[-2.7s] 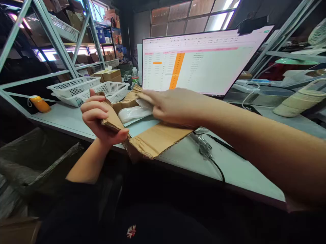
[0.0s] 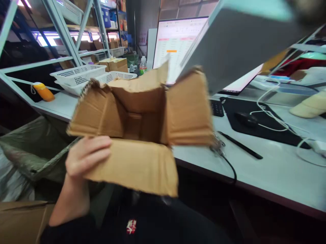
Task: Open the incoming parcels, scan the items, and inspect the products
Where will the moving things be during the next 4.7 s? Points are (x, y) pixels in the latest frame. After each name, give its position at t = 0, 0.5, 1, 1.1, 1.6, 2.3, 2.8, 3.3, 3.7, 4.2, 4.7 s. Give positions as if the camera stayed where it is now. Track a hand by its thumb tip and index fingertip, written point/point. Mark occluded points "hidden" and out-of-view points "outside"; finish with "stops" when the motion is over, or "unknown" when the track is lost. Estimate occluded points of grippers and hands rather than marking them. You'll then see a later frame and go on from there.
worn brown cardboard box with flaps: (140, 132) (85, 94) (82, 89) stops
light blue product box: hidden (167, 110) (168, 110) (168, 110) (159, 111) (154, 94) (154, 100) (153, 101) (166, 105) (115, 106) (108, 107)
yellow and white plastic pouch: hidden (184, 101) (191, 102) (193, 102) (188, 107) (135, 109) (135, 109) (135, 109) (135, 109) (135, 109) (142, 109)
grey handheld barcode scanner: (216, 142) (216, 142) (216, 142) (216, 142) (216, 142) (206, 129) (209, 130) (210, 128) (209, 134) (207, 130) (207, 130)
left hand: (99, 155)/(109, 150) (79, 93)/(77, 84) (119, 100)/(110, 85) (142, 108)/(137, 95) (150, 103)/(150, 100) (145, 102)/(135, 97) (146, 104)/(137, 102) (143, 103)/(135, 101) (159, 114)/(147, 105) (112, 115)/(91, 108) (103, 105)/(82, 99)

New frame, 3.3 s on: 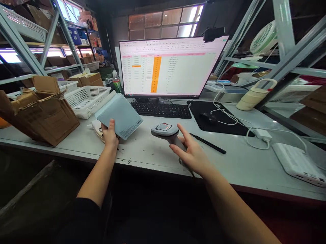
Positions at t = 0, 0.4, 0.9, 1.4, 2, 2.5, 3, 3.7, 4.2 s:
light blue product box: (120, 117) (132, 120) (80, 127) (75, 127) (84, 131) (81, 131) stops
yellow and white plastic pouch: (98, 128) (98, 128) (98, 128) (113, 125) (115, 136) (134, 135) (134, 134) (115, 126) hidden
left hand: (113, 119)/(107, 117) (130, 128)/(119, 120) (77, 138)/(52, 133) (71, 126)/(41, 123) (84, 126)/(79, 118) (116, 135)/(119, 125) (125, 129)/(129, 128) (84, 104)/(86, 102) unknown
right hand: (170, 143)/(175, 124) (172, 140)/(177, 128) (173, 132)/(174, 120) (123, 134)/(116, 124) (144, 138)/(142, 130) (153, 131)/(146, 131) (143, 136)/(148, 117) (138, 93)/(135, 98) unknown

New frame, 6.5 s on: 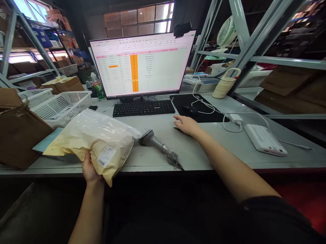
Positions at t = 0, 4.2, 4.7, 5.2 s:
light blue product box: (47, 143) (81, 188) outside hidden
yellow and white plastic pouch: (97, 140) (117, 139) stops
right hand: (175, 121)/(172, 116) (74, 199)/(82, 189) unknown

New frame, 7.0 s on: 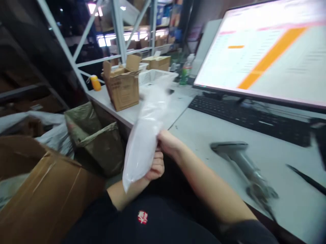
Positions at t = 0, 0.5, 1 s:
yellow and white plastic pouch: (145, 136) (157, 133) (157, 138)
left hand: (153, 144)/(152, 153) (146, 142)/(147, 136) unknown
right hand: (147, 133)/(144, 123) (163, 130)/(164, 122) (158, 146)/(159, 141)

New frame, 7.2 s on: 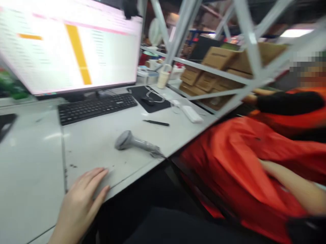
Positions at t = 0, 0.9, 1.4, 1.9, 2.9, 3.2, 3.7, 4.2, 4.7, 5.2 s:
grey handheld barcode scanner: (135, 142) (135, 142) (135, 142) (134, 142) (128, 126) (130, 129) stops
flat brown parcel with white lettering: hidden hidden (22, 213) (62, 180) (66, 178) (65, 175) (71, 174) stops
left hand: (105, 188)/(109, 171) (104, 184)/(92, 158) unknown

